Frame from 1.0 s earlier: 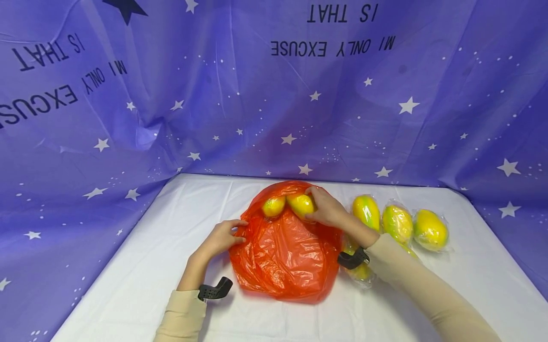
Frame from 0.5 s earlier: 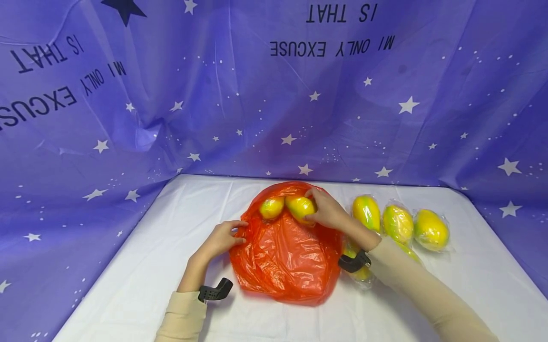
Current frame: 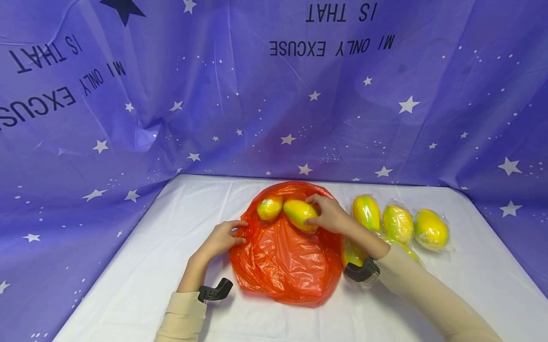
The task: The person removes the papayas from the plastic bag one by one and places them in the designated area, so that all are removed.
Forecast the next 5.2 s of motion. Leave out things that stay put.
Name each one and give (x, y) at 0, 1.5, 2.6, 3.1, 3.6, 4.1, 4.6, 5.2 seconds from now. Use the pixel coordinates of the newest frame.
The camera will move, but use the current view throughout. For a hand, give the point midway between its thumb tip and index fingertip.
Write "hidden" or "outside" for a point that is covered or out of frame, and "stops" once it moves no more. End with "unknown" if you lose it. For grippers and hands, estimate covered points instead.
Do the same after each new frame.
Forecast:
plastic-wrapped yellow-green papaya: (301, 215) (310, 225) (338, 231) (365, 237) (391, 238) (408, 239) (426, 244) (444, 254)
right hand: (303, 213) (319, 223) (352, 229) (383, 236) (411, 240) (428, 243) (449, 249) (465, 260)

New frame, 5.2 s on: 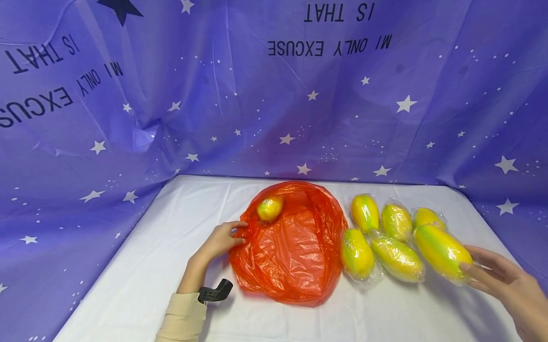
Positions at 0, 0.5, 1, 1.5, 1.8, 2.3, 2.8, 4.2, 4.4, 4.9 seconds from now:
plastic-wrapped yellow-green papaya: (443, 253) (441, 258) (439, 262) (439, 266) (438, 269) (436, 269) (435, 267) (435, 259) (442, 261) (442, 261)
right hand: (463, 258) (461, 259) (459, 264) (457, 271) (457, 274) (454, 272) (455, 268) (424, 239) (413, 237) (384, 228)

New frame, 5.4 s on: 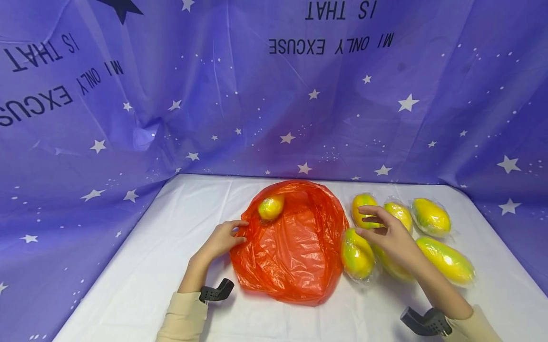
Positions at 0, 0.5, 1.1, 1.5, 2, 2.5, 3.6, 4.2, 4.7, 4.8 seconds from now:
right hand: (357, 221) (340, 218) (315, 216) (295, 218) (281, 211) (277, 204) (271, 206) (274, 208) (272, 211) (272, 212)

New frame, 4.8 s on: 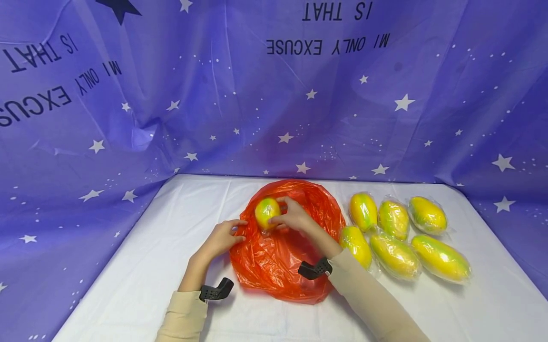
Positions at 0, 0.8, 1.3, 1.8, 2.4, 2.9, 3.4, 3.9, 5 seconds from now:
plastic-wrapped yellow-green papaya: (268, 214) (270, 221) (282, 226) (302, 235) (323, 250) (336, 274) (346, 279) (350, 276) hidden
right hand: (270, 212) (275, 221) (288, 226) (308, 236) (330, 253) (346, 276) (355, 281) (358, 279) unknown

